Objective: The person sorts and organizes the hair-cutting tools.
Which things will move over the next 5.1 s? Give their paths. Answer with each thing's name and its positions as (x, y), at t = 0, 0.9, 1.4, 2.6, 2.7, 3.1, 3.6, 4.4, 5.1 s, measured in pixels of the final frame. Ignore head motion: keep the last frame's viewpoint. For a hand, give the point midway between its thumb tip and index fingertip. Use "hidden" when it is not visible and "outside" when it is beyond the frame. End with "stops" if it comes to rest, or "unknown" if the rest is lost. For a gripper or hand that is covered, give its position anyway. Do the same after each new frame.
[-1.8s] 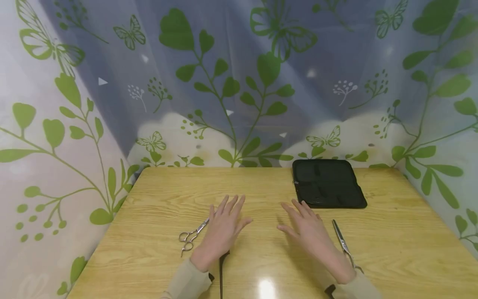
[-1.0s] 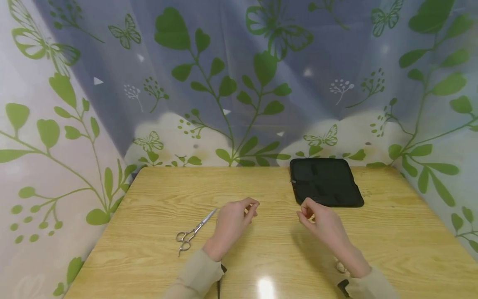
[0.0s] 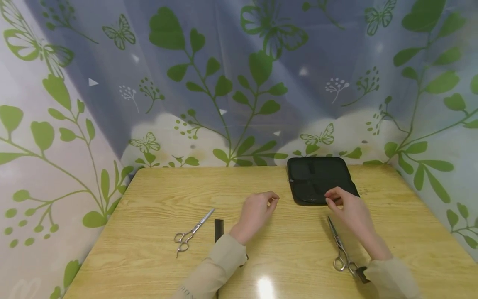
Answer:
black zippered tool case: (322, 181) (322, 181) (322, 181) (319, 182) (318, 182) (316, 184) (311, 185) (303, 186) (298, 188)
left hand: (276, 197) (285, 192) (289, 192) (292, 194) (292, 195) (288, 201) (284, 202) (274, 202) (269, 203)
right hand: (322, 196) (345, 182) (349, 183) (344, 184) (344, 184) (341, 186) (337, 187) (328, 188) (324, 190)

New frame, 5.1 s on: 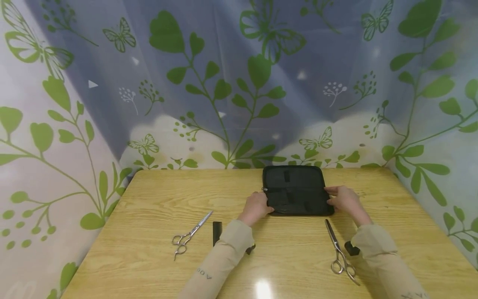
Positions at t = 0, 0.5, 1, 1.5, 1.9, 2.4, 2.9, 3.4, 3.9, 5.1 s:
black zippered tool case: (297, 190) (292, 192) (290, 195) (286, 196) (285, 198) (281, 199) (279, 201) (278, 203) stops
left hand: (268, 205) (263, 208) (259, 209) (257, 213) (256, 211) (253, 214) (250, 215) stops
right hand: (322, 192) (319, 194) (316, 197) (313, 199) (312, 201) (309, 201) (306, 204) (305, 206) stops

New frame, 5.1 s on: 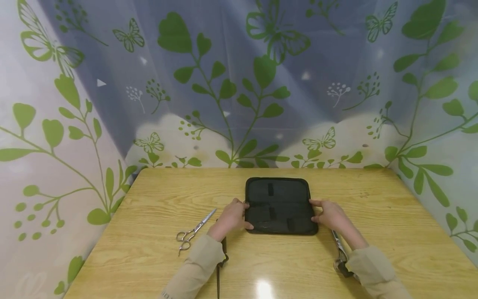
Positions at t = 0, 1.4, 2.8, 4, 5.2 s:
black zippered tool case: (279, 205) (276, 211) (273, 215) (270, 221) (270, 227)
left hand: (251, 213) (247, 218) (242, 225) (240, 230) (240, 238)
right hand: (307, 207) (305, 213) (301, 218) (298, 220) (300, 229)

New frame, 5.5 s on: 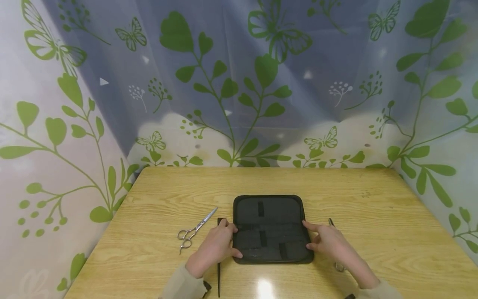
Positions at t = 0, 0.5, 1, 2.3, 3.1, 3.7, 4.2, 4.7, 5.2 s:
black tail comb: (219, 267) (219, 267) (219, 267) (224, 247) (221, 248) (219, 248) (215, 243) (211, 234) (222, 217)
left hand: (240, 239) (239, 241) (239, 242) (223, 240) (223, 240) (221, 241) (218, 234) (218, 228) (229, 211)
right hand: (301, 230) (301, 232) (301, 233) (299, 234) (298, 235) (299, 232) (299, 223) (290, 220) (285, 214)

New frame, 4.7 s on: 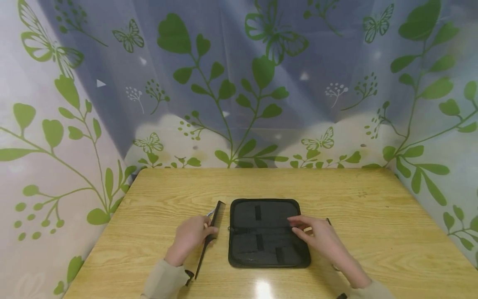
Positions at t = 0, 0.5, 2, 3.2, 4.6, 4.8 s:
black tail comb: (210, 234) (219, 216) (259, 232) (271, 217) (293, 213) (293, 213)
left hand: (216, 229) (227, 211) (257, 229) (244, 204) (234, 219) (234, 219)
right hand: (288, 220) (283, 214) (271, 226) (289, 213) (318, 207) (316, 207)

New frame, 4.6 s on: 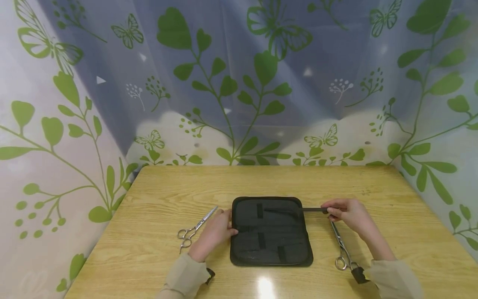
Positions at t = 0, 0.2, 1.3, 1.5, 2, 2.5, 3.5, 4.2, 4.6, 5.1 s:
black tail comb: (296, 212) (295, 212) (295, 214) (292, 214) (291, 214) (290, 214) (279, 214) (271, 213) stops
right hand: (320, 205) (319, 206) (316, 209) (313, 209) (312, 207) (312, 213) (302, 213) (296, 212) stops

